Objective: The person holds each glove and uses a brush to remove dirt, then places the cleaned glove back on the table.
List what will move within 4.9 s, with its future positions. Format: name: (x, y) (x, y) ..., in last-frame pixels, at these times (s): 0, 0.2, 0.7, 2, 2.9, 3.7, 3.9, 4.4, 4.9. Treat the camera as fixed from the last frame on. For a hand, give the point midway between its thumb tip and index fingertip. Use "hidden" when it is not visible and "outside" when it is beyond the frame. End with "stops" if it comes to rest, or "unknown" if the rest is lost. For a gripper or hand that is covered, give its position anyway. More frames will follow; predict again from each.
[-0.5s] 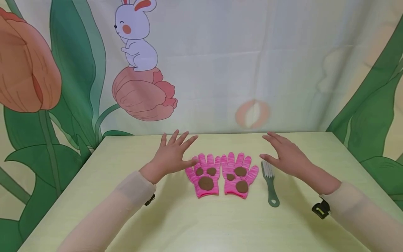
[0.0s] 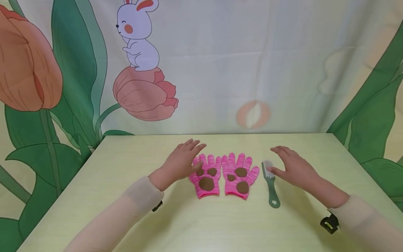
green cleaning brush: (271, 183) (271, 183) (271, 183) (273, 182) (271, 174) (252, 183) (252, 187) (257, 189) (261, 189)
left hand: (199, 151) (203, 157) (216, 174) (224, 197) (224, 199) (222, 199) (221, 199) stops
right hand: (258, 156) (260, 162) (262, 179) (265, 182) (260, 176) (245, 180) (244, 183) (248, 186) (252, 186)

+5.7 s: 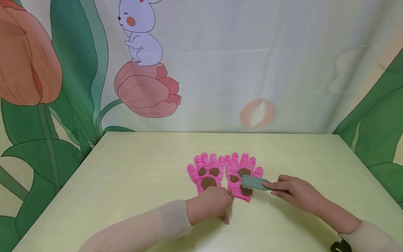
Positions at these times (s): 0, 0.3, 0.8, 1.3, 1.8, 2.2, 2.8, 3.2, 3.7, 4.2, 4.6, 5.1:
green cleaning brush: (266, 185) (258, 189) (267, 191) (272, 190) (256, 187) (263, 189) (270, 190) (274, 192) (272, 183) (264, 187) (275, 192) (280, 192)
large brown dirt patch: (246, 191) (247, 192) (247, 193) (246, 190) (247, 193) (247, 193) (249, 192) (250, 191) (249, 189) (250, 192) (257, 194) (260, 194)
right hand: (256, 183) (249, 186) (258, 188) (261, 186) (248, 184) (255, 185) (261, 188) (264, 189) (262, 181) (254, 184) (265, 188) (269, 188)

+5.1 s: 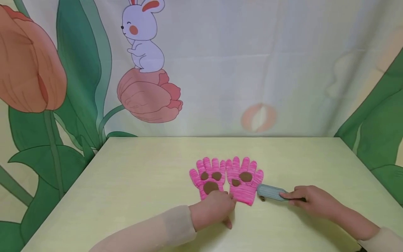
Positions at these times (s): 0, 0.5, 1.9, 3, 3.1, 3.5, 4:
green cleaning brush: (282, 195) (285, 179) (257, 183) (257, 184) (259, 184) (262, 185) (251, 182)
large brown dirt patch: (262, 197) (277, 193) stops
right hand: (271, 192) (273, 177) (247, 180) (247, 181) (250, 182) (252, 183) (242, 179)

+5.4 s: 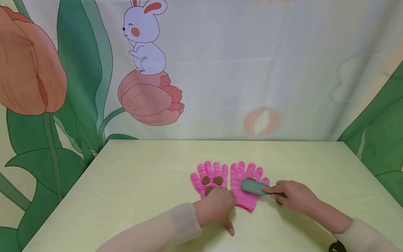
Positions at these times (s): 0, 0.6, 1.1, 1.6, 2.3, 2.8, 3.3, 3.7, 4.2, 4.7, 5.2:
green cleaning brush: (264, 190) (278, 186) (267, 187) (296, 187) (257, 179) (260, 181) (272, 182) (259, 183) (274, 182) (263, 185) (273, 185)
left hand: (224, 209) (224, 209) (223, 210) (225, 208) (229, 200) (227, 195) (225, 197) (225, 199) (223, 200) stops
right hand: (255, 187) (266, 183) (257, 184) (281, 185) (248, 176) (251, 177) (260, 178) (251, 179) (261, 179) (253, 181) (263, 183)

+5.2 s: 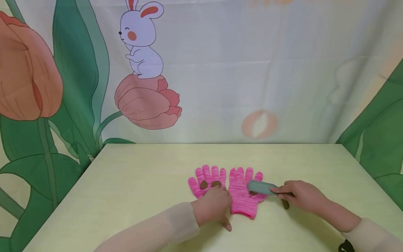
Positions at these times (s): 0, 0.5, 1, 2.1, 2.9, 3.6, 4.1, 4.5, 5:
green cleaning brush: (272, 190) (258, 185) (276, 189) (273, 189) (261, 185) (279, 173) (283, 181) (305, 180) (284, 180)
medium brown dirt patch: (251, 191) (250, 191) (249, 188) (251, 189) (256, 186) (259, 183) (265, 184) (272, 181) (273, 186)
right hand: (262, 187) (250, 182) (264, 184) (263, 187) (251, 181) (267, 171) (272, 179) (289, 178) (272, 178)

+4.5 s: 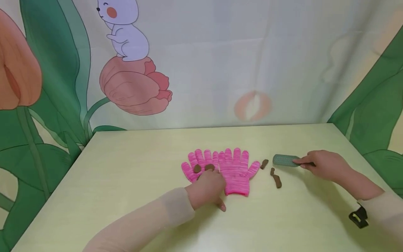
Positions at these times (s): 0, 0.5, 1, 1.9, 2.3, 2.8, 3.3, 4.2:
green cleaning brush: (296, 162) (276, 162) (294, 170) (296, 180) (286, 188) (291, 168) (286, 135) (266, 149)
pink knitted glove: (236, 172) (236, 172) (236, 172) (236, 167) (237, 167) (241, 170) (241, 169) (242, 166)
medium brown dirt patch: (264, 164) (265, 168) (269, 170) (273, 168) stops
left hand: (214, 193) (215, 189) (216, 188) (234, 185) (239, 185) (236, 163) unknown
right hand: (281, 160) (264, 161) (283, 169) (284, 177) (274, 185) (278, 166) (272, 138) (257, 151)

